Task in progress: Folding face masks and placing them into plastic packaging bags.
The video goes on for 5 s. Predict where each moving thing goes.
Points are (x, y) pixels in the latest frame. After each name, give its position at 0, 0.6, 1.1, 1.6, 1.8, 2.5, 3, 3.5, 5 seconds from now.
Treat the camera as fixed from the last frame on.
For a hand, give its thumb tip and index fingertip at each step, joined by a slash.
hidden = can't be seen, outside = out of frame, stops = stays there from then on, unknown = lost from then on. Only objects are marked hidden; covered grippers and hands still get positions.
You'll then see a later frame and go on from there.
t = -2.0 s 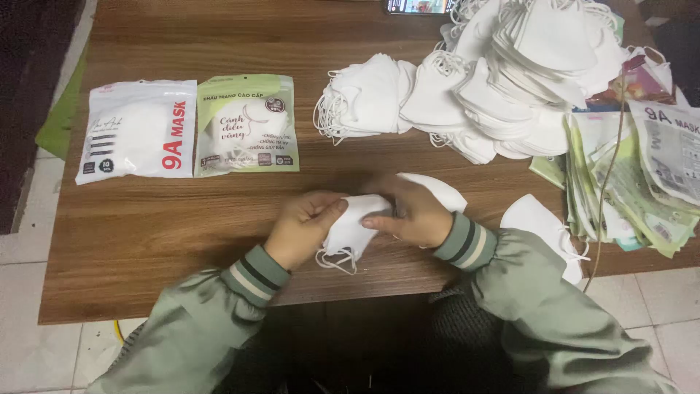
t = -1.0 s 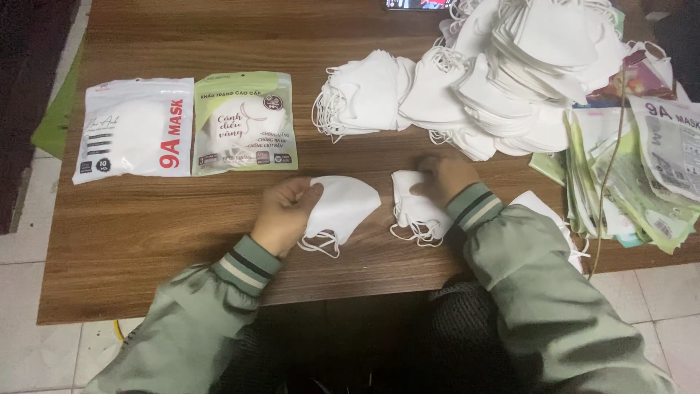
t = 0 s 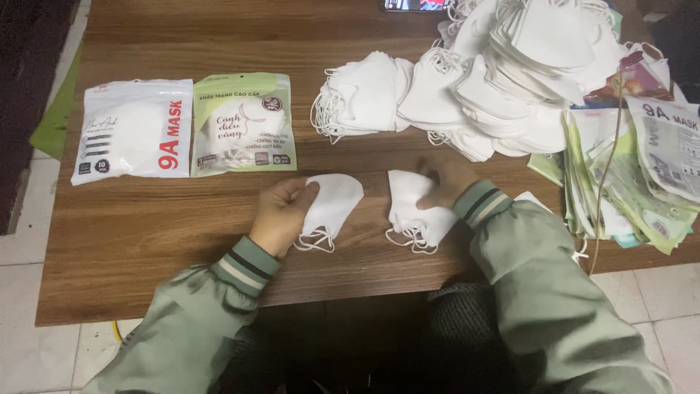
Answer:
stack of folded white masks: (330, 206) (321, 202) (318, 197) (320, 197) stops
small bunch of white masks: (419, 208) (377, 222) (381, 225) (398, 211) (398, 211) (397, 213) (394, 215) (393, 213) (403, 197)
left hand: (317, 186)/(319, 184) (309, 183)/(312, 181) (301, 176)/(305, 173) (306, 178)/(307, 174) (306, 177)/(309, 174) (306, 179)/(308, 177) stops
right hand: (412, 200)/(420, 174) (444, 170)/(421, 173) (391, 226)/(392, 189) (420, 168)/(418, 164) (428, 182)/(429, 172) (411, 187)/(414, 181) (398, 197)/(407, 181) (416, 203)/(397, 195) (414, 186)/(421, 165)

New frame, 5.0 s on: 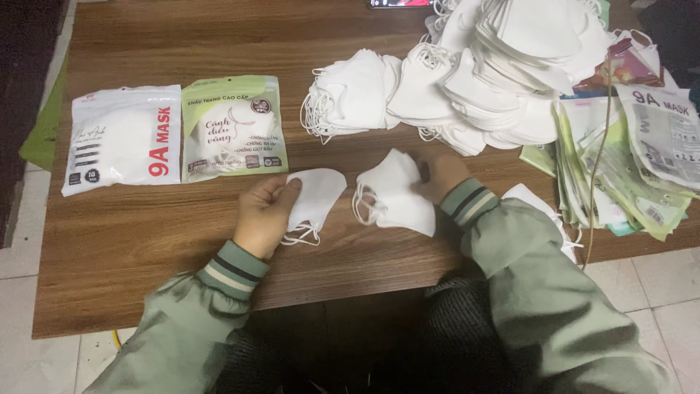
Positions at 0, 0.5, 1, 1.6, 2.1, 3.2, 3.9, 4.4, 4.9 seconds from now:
stack of folded white masks: (314, 200) (313, 200) (315, 202) (310, 189) (340, 233) (318, 200) (310, 191) (338, 228) (347, 240)
small bunch of white masks: (395, 194) (392, 187) (400, 187) (387, 172) stops
white folded mask: hidden hidden hidden (373, 206) (362, 236) hidden hidden hidden hidden
white folded mask: hidden hidden hidden hidden hidden hidden (404, 169) (363, 246) (362, 241)
left hand: (299, 182)/(301, 179) (298, 181)/(299, 177) (301, 184)/(301, 178) (300, 182)/(300, 176) (338, 210)/(344, 203) (303, 187)/(303, 183) (293, 184)/(295, 174) (331, 208)/(334, 200) (338, 209)/(345, 203)
right hand: (405, 182)/(412, 161) (414, 208)/(400, 193) (407, 211)/(404, 200) (406, 198)/(395, 197) (360, 216)/(359, 207) (402, 210)/(389, 191) (431, 154)/(427, 141) (353, 215)/(351, 205) (357, 206)/(356, 200)

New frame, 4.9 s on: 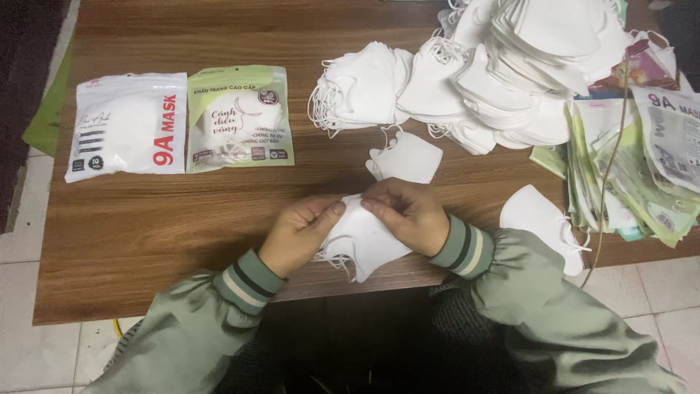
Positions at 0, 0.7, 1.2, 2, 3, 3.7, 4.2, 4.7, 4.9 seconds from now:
stack of folded white masks: (352, 235) (325, 201) (321, 200) (322, 196) (323, 196) (333, 211) (336, 216) (341, 216) (336, 207)
white folded mask: hidden hidden (403, 167) (406, 194) (369, 193) (350, 206) (345, 213) (347, 212) hidden
left hand: (344, 204)/(351, 199) (306, 180)/(305, 173) (305, 179)/(305, 171) (304, 177)/(304, 168) (304, 173)/(305, 163) (319, 182)/(320, 176) (317, 186)/(322, 180) (336, 192)/(341, 190) (317, 190)/(324, 184)
right hand: (364, 201)/(363, 196) (399, 196)/(390, 174) (408, 202)/(399, 164) (411, 168)/(405, 155) (404, 185)/(399, 190) (369, 195)/(374, 194) (365, 204)/(369, 206) (365, 205)/(370, 206) (374, 189)/(373, 184)

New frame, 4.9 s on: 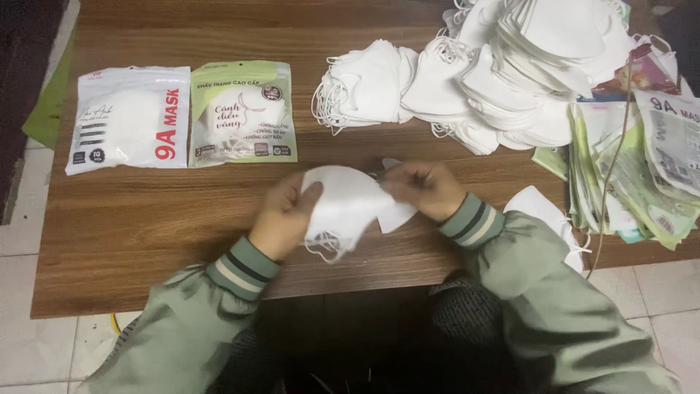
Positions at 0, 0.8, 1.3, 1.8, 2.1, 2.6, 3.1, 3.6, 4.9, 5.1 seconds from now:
stack of folded white masks: (340, 206) (312, 190) (318, 193) (325, 197) (321, 190) (348, 216) (351, 220) (353, 220) (274, 158) (275, 158)
white folded mask: hidden (388, 193) (401, 197) (404, 211) (374, 212) (353, 213) hidden hidden hidden hidden
left hand: (321, 188)/(328, 182) (288, 168)/(283, 158) (297, 170)/(294, 162) (309, 177)/(309, 168) (306, 174)/(306, 163) (339, 191)/(341, 181) (341, 195)/(347, 187) (339, 191)/(352, 184) (248, 152)/(260, 143) (248, 152)/(260, 143)
right hand: (377, 188)/(377, 183) (395, 211)/(388, 208) (410, 175)/(402, 172) (408, 180)/(394, 174) (395, 211)/(385, 196) (376, 191)/(380, 202) (366, 199)/(380, 204) (364, 201)/(382, 206) (366, 97)/(407, 64) (372, 86)/(406, 33)

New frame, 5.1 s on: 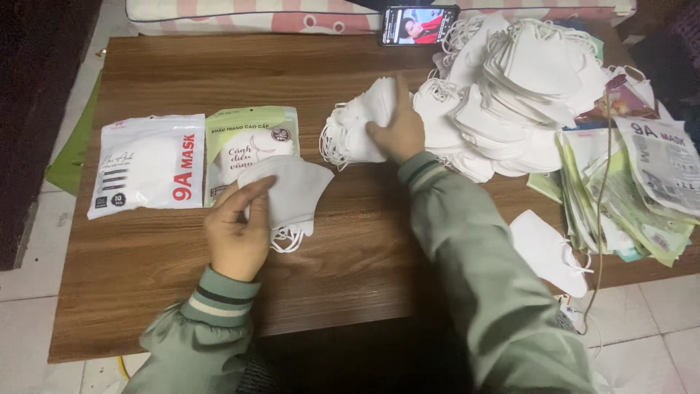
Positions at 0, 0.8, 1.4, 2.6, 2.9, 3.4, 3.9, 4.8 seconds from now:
stack of folded white masks: (287, 195) (306, 206) (331, 224) (337, 231) (337, 230) (361, 249) (357, 242) (350, 240)
thick bunch of white masks: (370, 118) (424, 215) (428, 224) (451, 223) stops
white folded mask: hidden hidden hidden (432, 218) (431, 236) (376, 258) (365, 241) hidden
left hand: (262, 190)/(273, 182) (289, 200)/(291, 186) (312, 212)/(314, 200) (326, 217)/(328, 208) (330, 217)/(330, 208) (360, 228)/(361, 224) (341, 224)/(340, 223) (330, 217)/(331, 217)
right hand: (371, 124)/(400, 76) (439, 199)/(447, 188) (420, 209)/(425, 189) (428, 208)/(430, 193) (426, 219)/(428, 211) (373, 233)/(378, 226) (401, 201)/(406, 199) (420, 203)/(417, 193)

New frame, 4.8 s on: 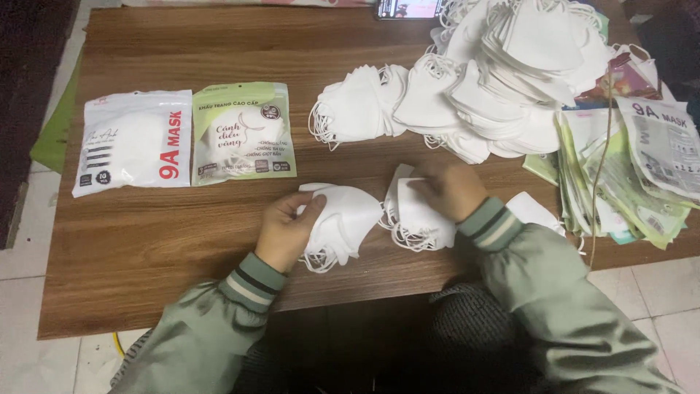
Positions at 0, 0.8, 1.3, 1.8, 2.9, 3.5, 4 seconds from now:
stack of folded white masks: (340, 221) (347, 239) (354, 246) (340, 223) stops
white folded mask: (422, 208) (372, 244) (372, 248) hidden hidden hidden hidden
left hand: (320, 198)/(322, 198) (350, 215)/(353, 210) (356, 224)/(357, 215) (330, 203)/(332, 205) (324, 202)/(327, 201) stops
right hand: (412, 184)/(409, 174) (366, 219)/(369, 210) (362, 221)/(366, 211) (392, 187)/(397, 174) (403, 201)/(414, 187) (411, 198)/(428, 194) (419, 192)/(415, 184)

